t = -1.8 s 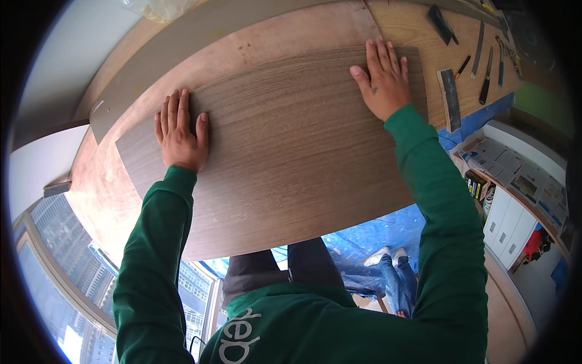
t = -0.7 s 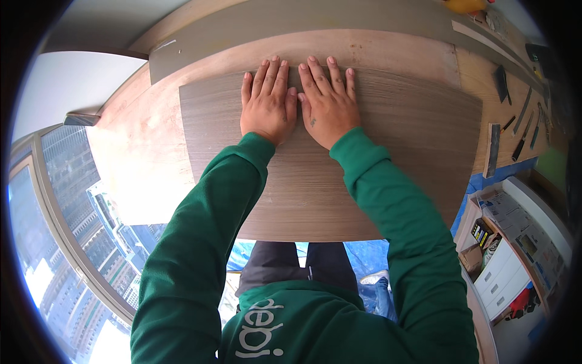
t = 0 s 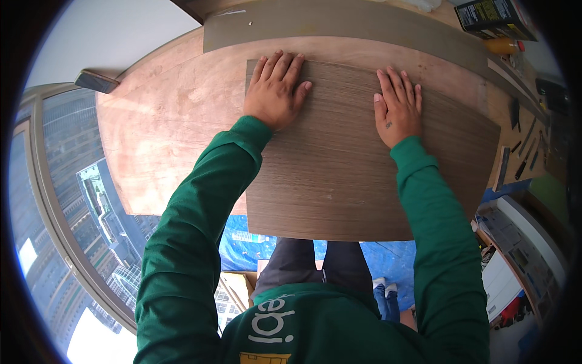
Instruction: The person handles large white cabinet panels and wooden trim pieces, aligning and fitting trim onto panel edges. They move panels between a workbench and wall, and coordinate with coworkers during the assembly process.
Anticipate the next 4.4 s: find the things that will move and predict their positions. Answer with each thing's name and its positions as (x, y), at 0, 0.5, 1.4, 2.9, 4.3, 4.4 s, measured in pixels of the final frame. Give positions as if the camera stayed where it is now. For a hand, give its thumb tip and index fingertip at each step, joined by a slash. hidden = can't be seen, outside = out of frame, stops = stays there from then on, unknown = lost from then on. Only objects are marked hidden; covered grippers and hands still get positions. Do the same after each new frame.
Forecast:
left hand: (307, 82)/(298, 55) (335, 87)/(337, 60) (315, 60)/(314, 55) (382, 88)/(378, 79) (284, 80)/(247, 63) (288, 87)/(257, 70)
right hand: (378, 95)/(381, 72) (376, 95)/(383, 71) (375, 96)/(381, 71) (384, 95)/(399, 69) (394, 88)/(399, 66) (395, 90)/(401, 66)

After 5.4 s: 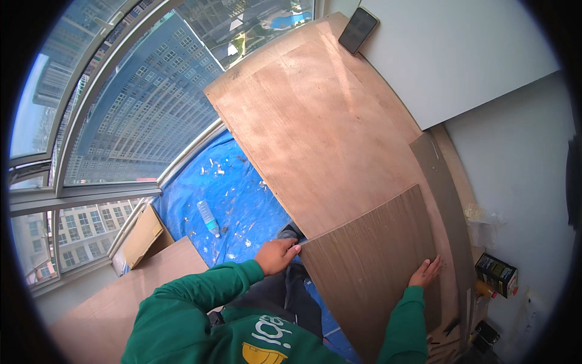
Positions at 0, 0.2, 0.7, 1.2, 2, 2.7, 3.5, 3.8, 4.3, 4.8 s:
wood-grain and white cabinet panel: (380, 268) (382, 271) (382, 279) (387, 287) (398, 290) (411, 307) (427, 318) (437, 341) (410, 342) (396, 350)
left hand: (298, 247)/(295, 242) (296, 240)/(298, 245) (285, 215)/(289, 218) (311, 232)/(297, 231) (366, 204)/(336, 187) (334, 147)/(368, 126) (452, 199)/(441, 154) (451, 293)/(468, 271) (407, 362)/(424, 360) outside
right hand: (429, 261)/(440, 255) (422, 282)/(434, 275) (360, 357)/(352, 360) (378, 347)/(376, 346) (401, 351)/(389, 345) (425, 351)/(428, 343) outside outside outside outside

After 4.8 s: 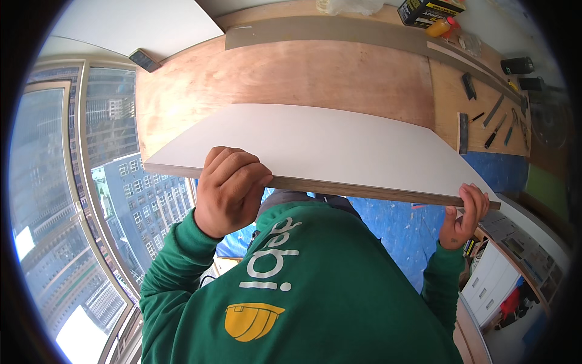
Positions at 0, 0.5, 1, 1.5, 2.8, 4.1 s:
wood-grain and white cabinet panel: (327, 150) (325, 153) (323, 163) (333, 167) (469, 99) (475, 143)
left hand: (265, 177)/(265, 172) (274, 200)/(259, 179) (190, 155)/(193, 154) (226, 114)/(226, 124) (210, 47)/(228, 40) (311, 106)/(302, 82)
right hand: (449, 204)/(462, 188) (447, 207)/(461, 190) (441, 219)/(453, 202) (443, 230)/(475, 216) (551, 244)/(552, 205) (555, 239)/(557, 195)

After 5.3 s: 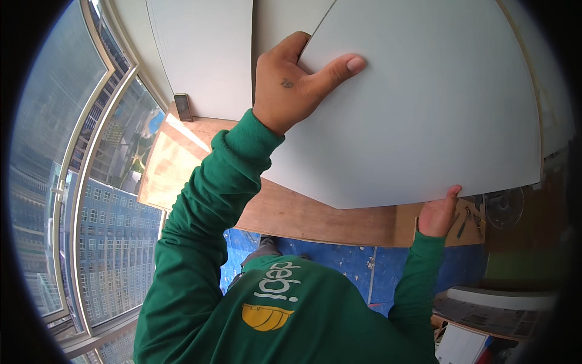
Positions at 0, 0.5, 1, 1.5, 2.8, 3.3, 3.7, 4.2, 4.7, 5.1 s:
wood-grain and white cabinet panel: (405, 105) (342, 50) (334, 34) (325, 60) (214, 183) (227, 188) (303, 69) (346, 51) (333, 40) (332, 41)
wide gray-brown laminate strip: (316, 140) (316, 140) (316, 140) (316, 140) (319, 166) (335, 169) stops
left hand: (363, 62)/(319, 67) (277, 3)/(270, 11) (255, 24)/(255, 29) (178, 74)/(190, 70) (152, 127)/(170, 119) (164, 131)/(181, 123) (157, 81)/(164, 69) (246, 0)/(258, 22) (261, 8)/(264, 31) (265, 8)/(270, 25)
right hand: (459, 189)/(452, 172) (430, 77)/(427, 77) (418, 89)/(419, 87) (373, 107)/(372, 112) (379, 186)/(373, 160) (364, 179)/(361, 169) (358, 147)/(356, 140) (379, 94)/(379, 90) (372, 92)/(371, 87) (370, 88)/(369, 84)

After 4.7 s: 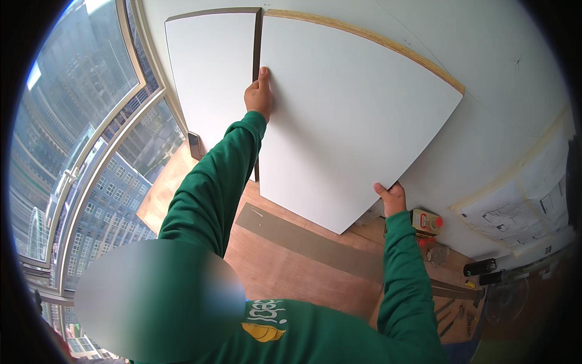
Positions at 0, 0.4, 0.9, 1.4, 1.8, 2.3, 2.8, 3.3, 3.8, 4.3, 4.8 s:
left hand: (262, 68)/(264, 95) (268, 68)/(276, 87) (270, 191)/(265, 187) (279, 298)/(280, 294) (271, 349)/(294, 344) (263, 302)/(263, 300) (269, 343)/(292, 339) unknown
right hand: (375, 183)/(377, 176) (375, 177)/(378, 171) (374, 248)/(375, 249) (347, 289)/(348, 281) (340, 291)/(342, 286) (338, 294)/(340, 290) (334, 292)/(336, 288) (335, 299)/(336, 296) (328, 298)/(329, 294) (329, 300)/(330, 296) (383, 220)/(379, 217)

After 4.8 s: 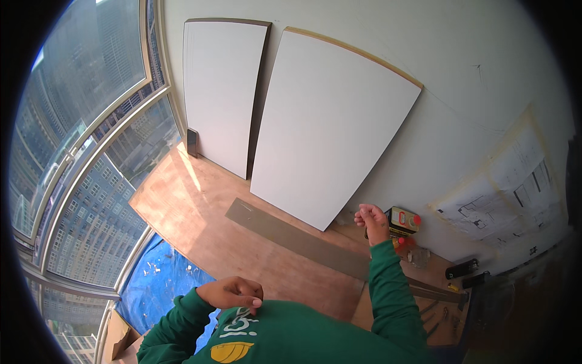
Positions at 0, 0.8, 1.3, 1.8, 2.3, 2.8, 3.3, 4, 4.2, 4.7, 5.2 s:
wood-grain and white cabinet panel: (325, 127) (328, 128) (314, 126) (307, 124) (315, 144) (324, 139) (362, 236) outside outside outside outside
left hand: (257, 306)/(258, 313) (240, 199)/(245, 189) (250, 33)/(253, 30) (243, 32)/(246, 42) (252, 140)/(252, 125) (247, 140)/(249, 131) (236, 268)/(279, 194) outside outside outside outside
right hand: (363, 209)/(359, 208) (418, 114)/(409, 119) (443, 113)/(437, 115) (452, 140)/(450, 135) (433, 156)/(430, 153) (374, 208)/(377, 212) (370, 356)/(366, 334) unknown

